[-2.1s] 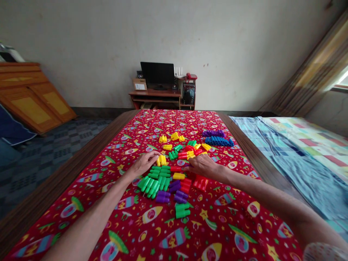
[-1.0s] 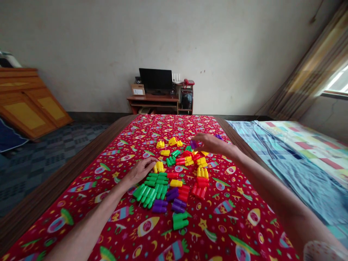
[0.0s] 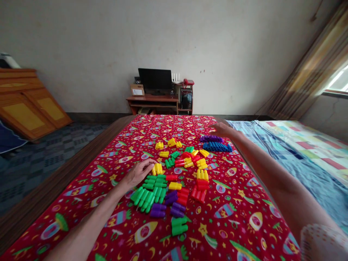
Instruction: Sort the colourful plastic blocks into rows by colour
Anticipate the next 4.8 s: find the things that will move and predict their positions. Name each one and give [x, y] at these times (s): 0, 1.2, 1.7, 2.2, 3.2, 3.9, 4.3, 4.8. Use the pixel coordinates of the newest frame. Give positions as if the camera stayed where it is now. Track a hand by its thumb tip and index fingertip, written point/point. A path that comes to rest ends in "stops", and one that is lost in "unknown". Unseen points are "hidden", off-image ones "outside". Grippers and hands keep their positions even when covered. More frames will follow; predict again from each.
purple plastic block: [171, 197] hidden [187, 183] [207, 129] [212, 137] hidden hidden hidden
purple plastic block: [158, 210] [158, 210] [158, 210] [158, 210] [158, 210] [155, 211] [156, 213] [213, 132]

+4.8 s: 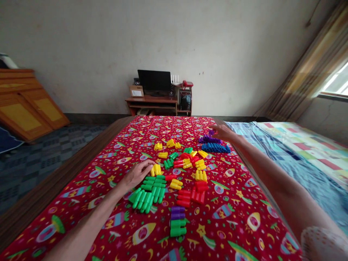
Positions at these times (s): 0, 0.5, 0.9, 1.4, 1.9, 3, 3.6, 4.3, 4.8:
purple plastic block: [178, 213] [178, 213] [178, 213] [178, 213] [178, 213] [178, 213] [178, 213] [178, 213] [171, 204]
green plastic block: [178, 228] [178, 228] [178, 228] [178, 228] [178, 228] [178, 228] [178, 228] [178, 228] [171, 217]
green plastic block: [188, 150] [188, 150] [188, 150] [188, 150] hidden [210, 165] stops
left hand: [154, 166]/[155, 167] [153, 166]/[155, 167] [153, 166]/[155, 167] [153, 166]/[155, 167] [153, 166]/[156, 166] [157, 176]/[157, 176] [157, 170]/[163, 167] [172, 181]/[179, 172] [197, 213]/[207, 203]
right hand: [214, 136]/[209, 129] [214, 137]/[209, 132] [213, 138]/[209, 134] [212, 137]/[209, 132] [182, 156]/[182, 153] [214, 162]/[214, 165] [192, 171]/[187, 166] [212, 164]/[212, 165] [213, 169]/[207, 162]

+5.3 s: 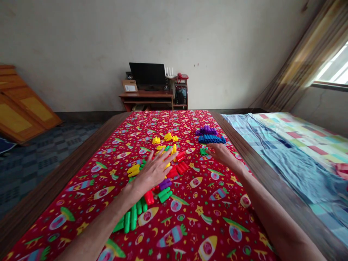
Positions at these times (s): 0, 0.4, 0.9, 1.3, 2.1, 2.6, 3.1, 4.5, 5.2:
red plastic block: hidden hidden [196, 158] [215, 146] [207, 165] [207, 165] hidden [207, 166] [207, 166]
red plastic block: hidden hidden [183, 169] [183, 169] [183, 169] [183, 169] hidden hidden [219, 166]
green plastic block: [168, 149] [168, 149] [168, 149] [168, 149] [168, 149] [168, 149] [168, 149] [175, 140] [212, 151]
left hand: [169, 166]/[176, 154] [158, 162]/[161, 154] [152, 158]/[154, 150] [151, 158]/[155, 151] stops
right hand: [207, 151]/[205, 150] [184, 167]/[178, 164] [198, 162]/[190, 157] [218, 150]/[211, 142] [211, 162]/[206, 161] [209, 168]/[200, 164] unknown

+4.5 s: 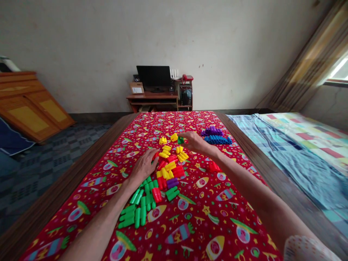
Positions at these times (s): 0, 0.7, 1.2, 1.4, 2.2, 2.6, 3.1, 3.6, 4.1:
green plastic block: [181, 140] [217, 151] stops
yellow plastic block: [167, 148] [167, 148] [167, 148] [167, 148] [167, 148] [165, 149] [199, 165] [216, 180] [210, 186]
yellow plastic block: [164, 154] [164, 154] [164, 154] [164, 154] [164, 154] [164, 154] [164, 154] [169, 154] [203, 182]
left hand: [157, 157]/[159, 151] [157, 157]/[160, 153] [157, 157]/[160, 153] [157, 157]/[160, 153] [157, 157]/[159, 153] [156, 157]/[154, 146] [159, 157]/[162, 151] [168, 157]/[167, 154] [203, 189]/[203, 196]
right hand: [183, 145]/[178, 139] [220, 154]/[212, 147] [213, 172]/[208, 161] [212, 170]/[207, 162] [195, 150]/[195, 154] [168, 152]/[162, 153] [198, 169]/[195, 164] [216, 182]/[211, 177] [213, 187]/[210, 190]

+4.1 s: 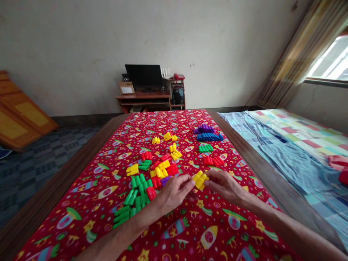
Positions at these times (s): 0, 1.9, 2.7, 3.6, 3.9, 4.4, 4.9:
yellow plastic block: [203, 181] hidden [219, 175] stops
yellow plastic block: [197, 178] [209, 176] stops
red plastic block: [165, 157] hidden [229, 173] [227, 159] stops
red plastic block: [172, 170] [172, 170] [172, 170] [172, 170] [172, 170] [173, 171] [183, 155]
left hand: [196, 184]/[197, 191] [142, 155]/[145, 154] [140, 157]/[145, 154] [140, 157]/[145, 154] [140, 157]/[145, 154] [145, 157]/[148, 154] [147, 158]/[150, 155]

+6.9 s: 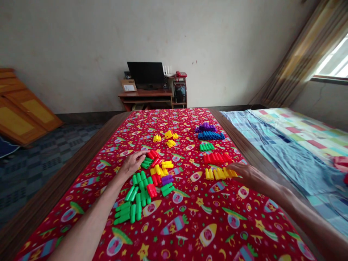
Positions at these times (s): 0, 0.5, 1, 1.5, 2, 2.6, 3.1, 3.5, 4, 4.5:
yellow plastic block: [167, 165] [167, 165] [167, 165] [194, 160] [211, 172] stops
yellow plastic block: [163, 172] [163, 172] [163, 172] [163, 172] [163, 172] [163, 172] [163, 172] [163, 172] [163, 170] [208, 159]
left hand: [146, 156]/[149, 154] [146, 156]/[149, 154] [146, 156]/[150, 153] [146, 156]/[150, 153] [146, 156]/[149, 153] [146, 156]/[150, 153] [146, 156]/[149, 153] [145, 154]/[149, 152] [139, 155]/[144, 154] [139, 157]/[144, 154]
right hand: [234, 176]/[225, 170] [220, 180]/[213, 176] [173, 171]/[172, 169] [198, 157]/[192, 152] [215, 168]/[215, 173] [239, 177]/[234, 174] unknown

